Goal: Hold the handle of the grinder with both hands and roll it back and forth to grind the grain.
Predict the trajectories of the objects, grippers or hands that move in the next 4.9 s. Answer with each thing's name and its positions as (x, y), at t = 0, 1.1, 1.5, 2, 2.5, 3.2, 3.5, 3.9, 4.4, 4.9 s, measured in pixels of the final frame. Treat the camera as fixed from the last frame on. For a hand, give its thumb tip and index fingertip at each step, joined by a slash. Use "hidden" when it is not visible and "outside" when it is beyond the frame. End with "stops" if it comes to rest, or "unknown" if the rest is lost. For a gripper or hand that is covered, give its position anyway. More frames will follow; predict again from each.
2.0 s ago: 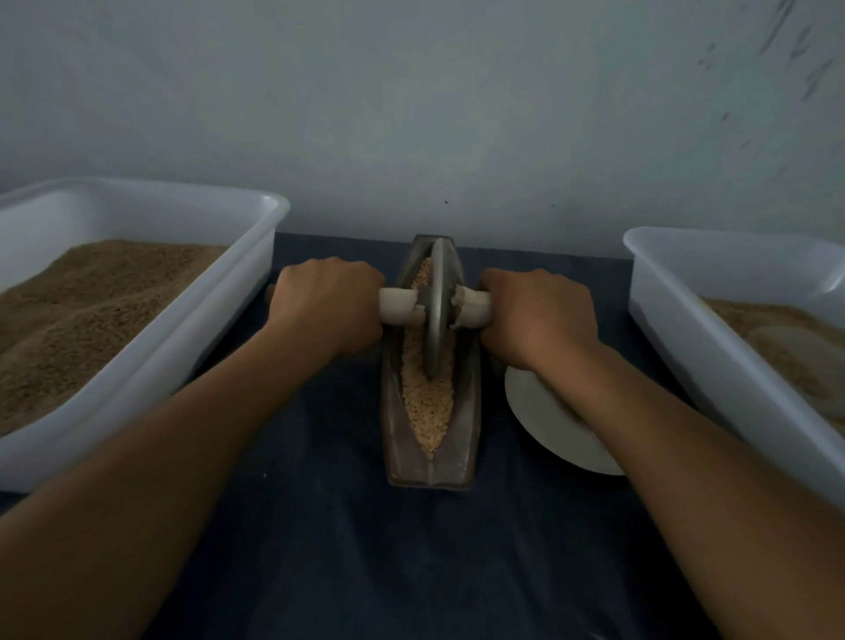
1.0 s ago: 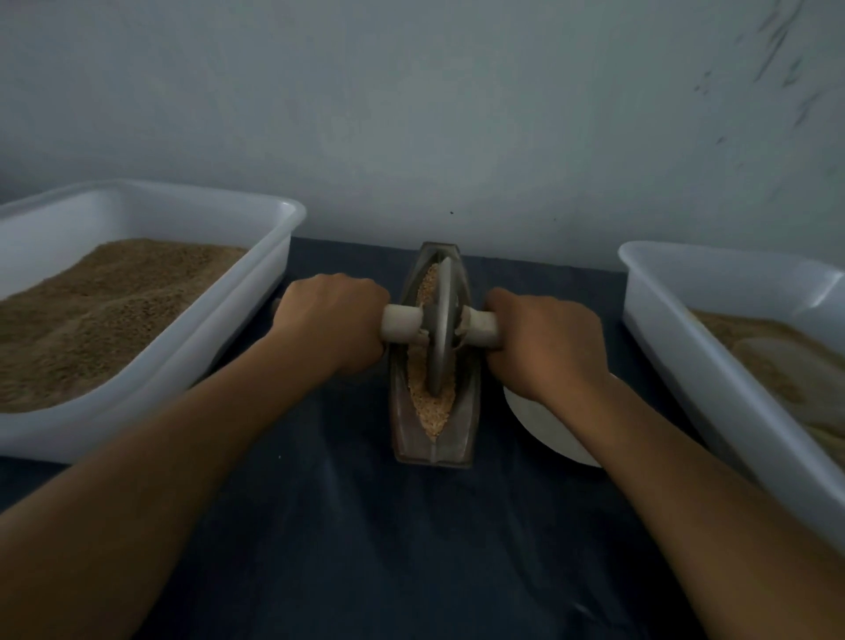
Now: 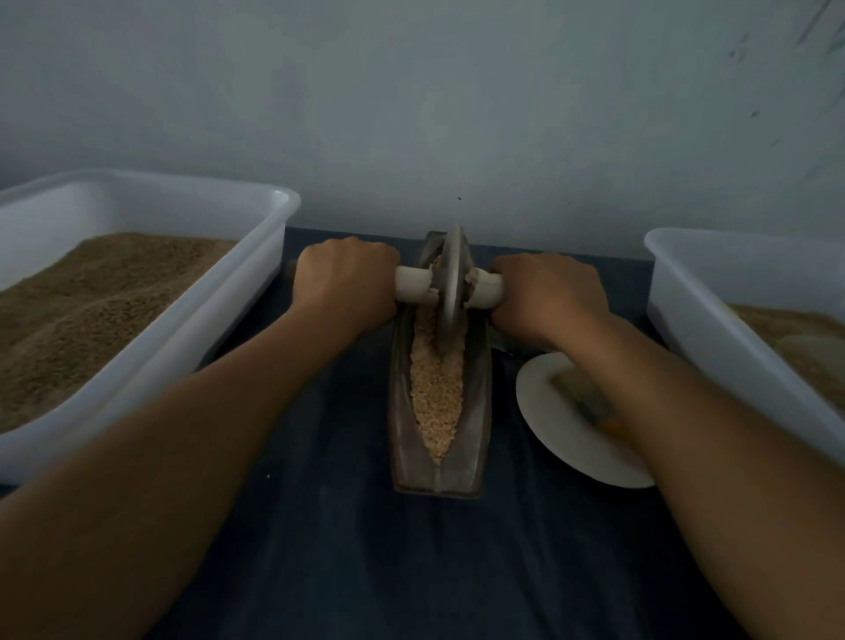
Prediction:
metal grinding wheel with handles: (452, 285) (457, 336) (453, 316) (454, 283) (454, 322) (453, 320) (450, 295) (452, 283) (450, 323) (453, 328)
left hand: (392, 293)/(382, 278) (385, 345)/(371, 321) (383, 329)/(379, 305) (389, 296)/(385, 277) (379, 337)/(373, 313) (382, 333)/(375, 311) (385, 306)/(380, 290) (389, 296)/(385, 281) (380, 343)/(374, 319) (381, 343)/(373, 320)
right hand: (492, 304)/(500, 296) (501, 360)/(525, 344) (502, 338)/(512, 316) (496, 306)/(498, 291) (501, 336)/(506, 315) (504, 332)/(511, 317) (493, 314)/(504, 295) (498, 298)/(505, 289) (503, 333)/(514, 319) (505, 340)/(519, 329)

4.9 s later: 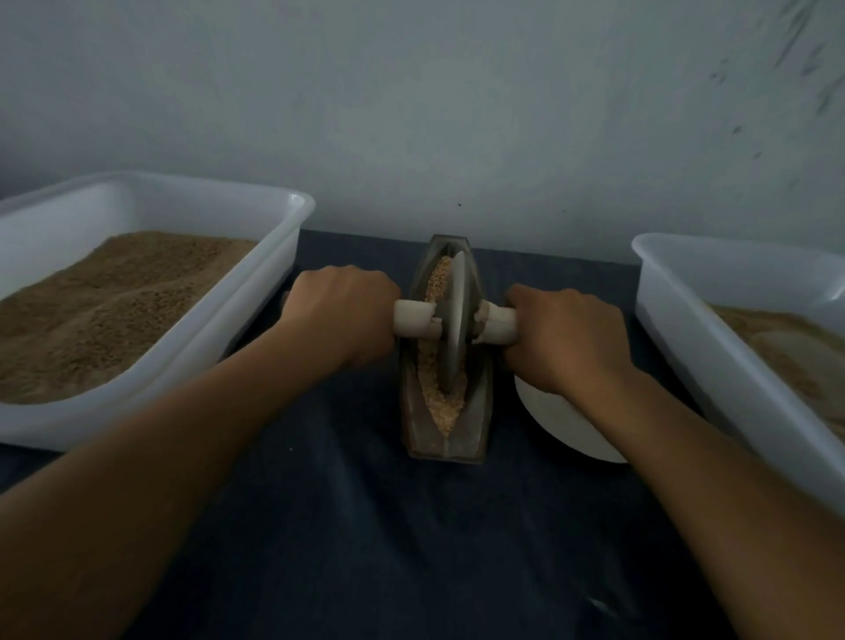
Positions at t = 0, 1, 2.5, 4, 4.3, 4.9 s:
metal grinding wheel with handles: (457, 321) (453, 301) (458, 290) (460, 279) (458, 289) (452, 323)
left hand: (391, 334)/(383, 313) (394, 313)/(390, 294) (393, 302)/(388, 282) (396, 287)/(394, 272) (395, 303)/(394, 284) (389, 344)/(387, 317)
right hand: (504, 333)/(518, 322) (498, 312)/(505, 303) (497, 305)/(501, 297) (491, 300)/(494, 290) (492, 305)/(498, 294) (508, 330)/(515, 325)

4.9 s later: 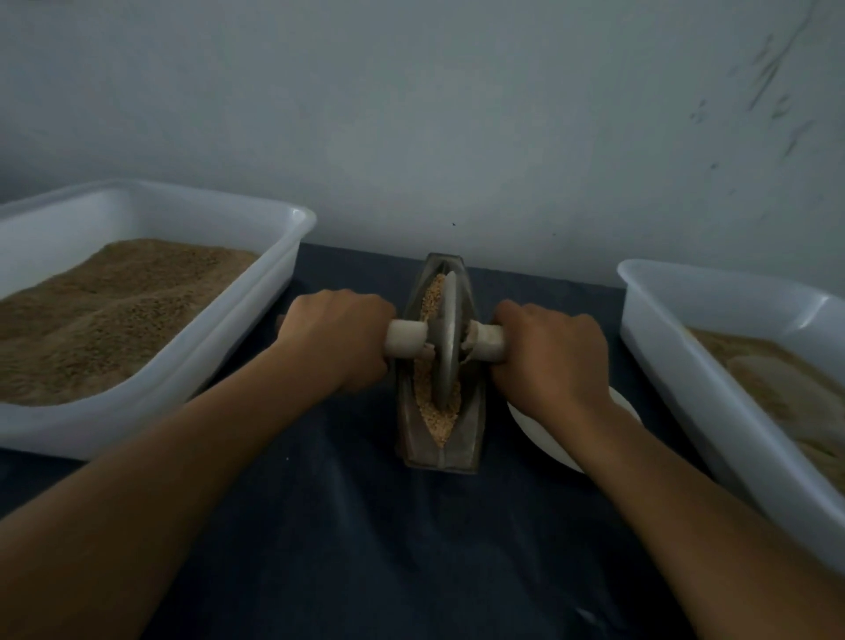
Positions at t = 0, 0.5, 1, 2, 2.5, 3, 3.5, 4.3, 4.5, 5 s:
metal grinding wheel with handles: (448, 339) (452, 309) (451, 303) (452, 332) (450, 302) (454, 313) (455, 338) (453, 305) (453, 299) (454, 317)
left hand: (386, 358)/(385, 332) (392, 320)/(389, 302) (392, 314)/(390, 298) (390, 343)/(386, 324) (394, 310)/(388, 297) (392, 322)/(389, 302) (385, 349)/(384, 327) (393, 311)/(395, 297) (394, 307)/(392, 296) (391, 328)/(387, 309)
right hand: (501, 347)/(508, 342) (488, 326)/(491, 312) (487, 319)/(495, 311) (498, 342)/(508, 334) (488, 318)/(495, 307) (484, 329)/(490, 312) (492, 354)/(506, 343) (489, 324)/(495, 313) (485, 314)/(493, 306) (492, 330)/(499, 320)

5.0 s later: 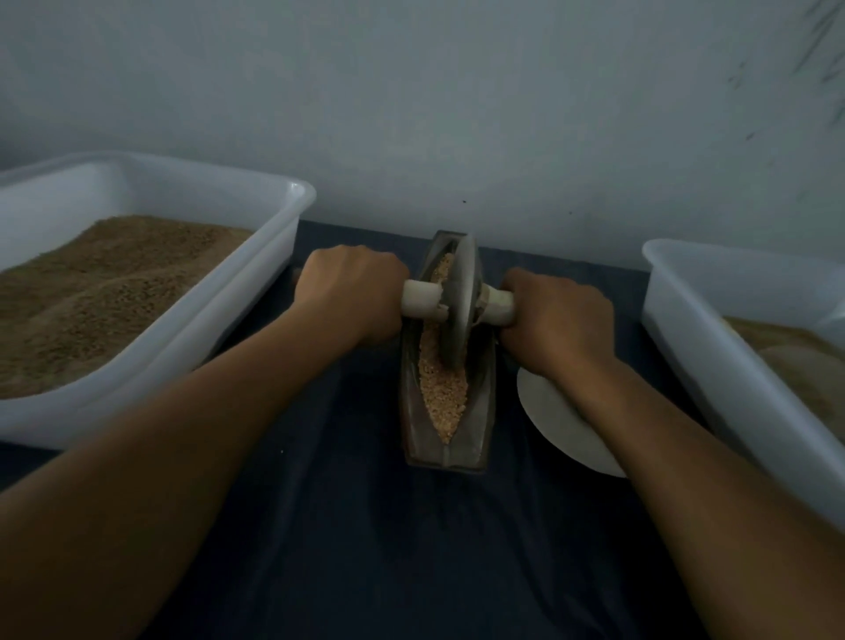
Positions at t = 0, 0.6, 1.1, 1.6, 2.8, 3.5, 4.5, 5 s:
metal grinding wheel with handles: (462, 301) (459, 323) (460, 288) (460, 288) (461, 296) (462, 290) (465, 336) (460, 308)
left hand: (394, 312)/(390, 292) (390, 331)/(387, 314) (396, 297)/(393, 281) (397, 294)/(392, 279) (395, 307)/(389, 285) (398, 296)/(394, 277) (387, 336)/(380, 315) (393, 311)/(387, 295)
right hand: (503, 315)/(510, 305) (504, 336)/(513, 323) (499, 306)/(500, 293) (497, 302)/(501, 292) (501, 315)/(503, 301) (497, 312)/(502, 302) (521, 355)/(532, 353) (507, 322)/(511, 311)

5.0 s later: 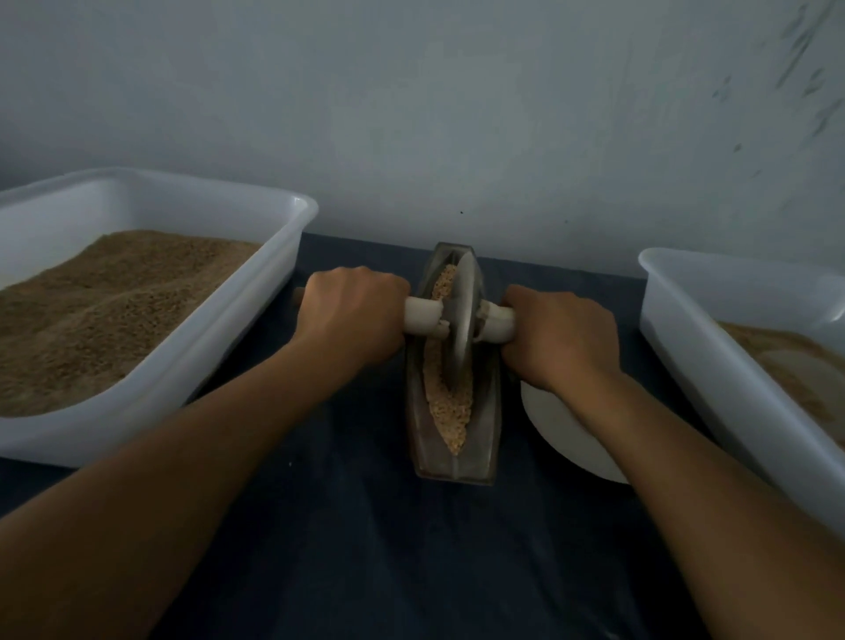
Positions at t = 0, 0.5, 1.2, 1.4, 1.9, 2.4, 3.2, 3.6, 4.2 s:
metal grinding wheel with handles: (463, 318) (469, 293) (461, 323) (465, 333) (466, 326) (466, 298) (464, 323) (466, 329) (465, 299)
left hand: (397, 322)/(391, 306) (406, 292)/(401, 277) (399, 336)/(395, 310) (403, 344)/(396, 314) (398, 333)/(392, 313) (401, 304)/(400, 291) (400, 327)/(395, 308) (398, 331)/(391, 311) (399, 305)/(396, 291)
right hand: (509, 331)/(513, 320) (493, 327)/(503, 321) (511, 338)/(520, 336) (515, 349)/(523, 350) (507, 340)/(518, 333) (500, 327)/(505, 317) (505, 339)/(508, 323) (510, 345)/(518, 336) (500, 332)/(504, 323)

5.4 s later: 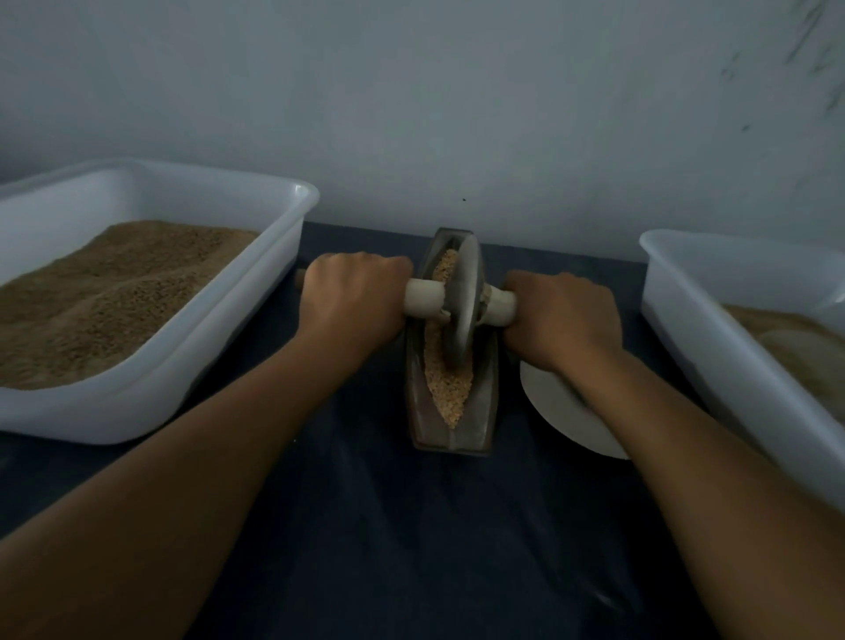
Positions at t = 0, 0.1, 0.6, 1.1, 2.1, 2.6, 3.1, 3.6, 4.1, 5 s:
metal grinding wheel with handles: (463, 300) (463, 304) (462, 304) (466, 284) (464, 302) (462, 309) (466, 286) (467, 276) (464, 297) (460, 295)
left hand: (397, 302)/(391, 285) (395, 306)/(389, 290) (393, 302)/(392, 287) (397, 285)/(400, 269) (401, 307)/(393, 289) (393, 310)/(387, 297) (400, 286)/(395, 274) (403, 279)/(399, 264) (403, 297)/(395, 284) (402, 297)/(391, 286)

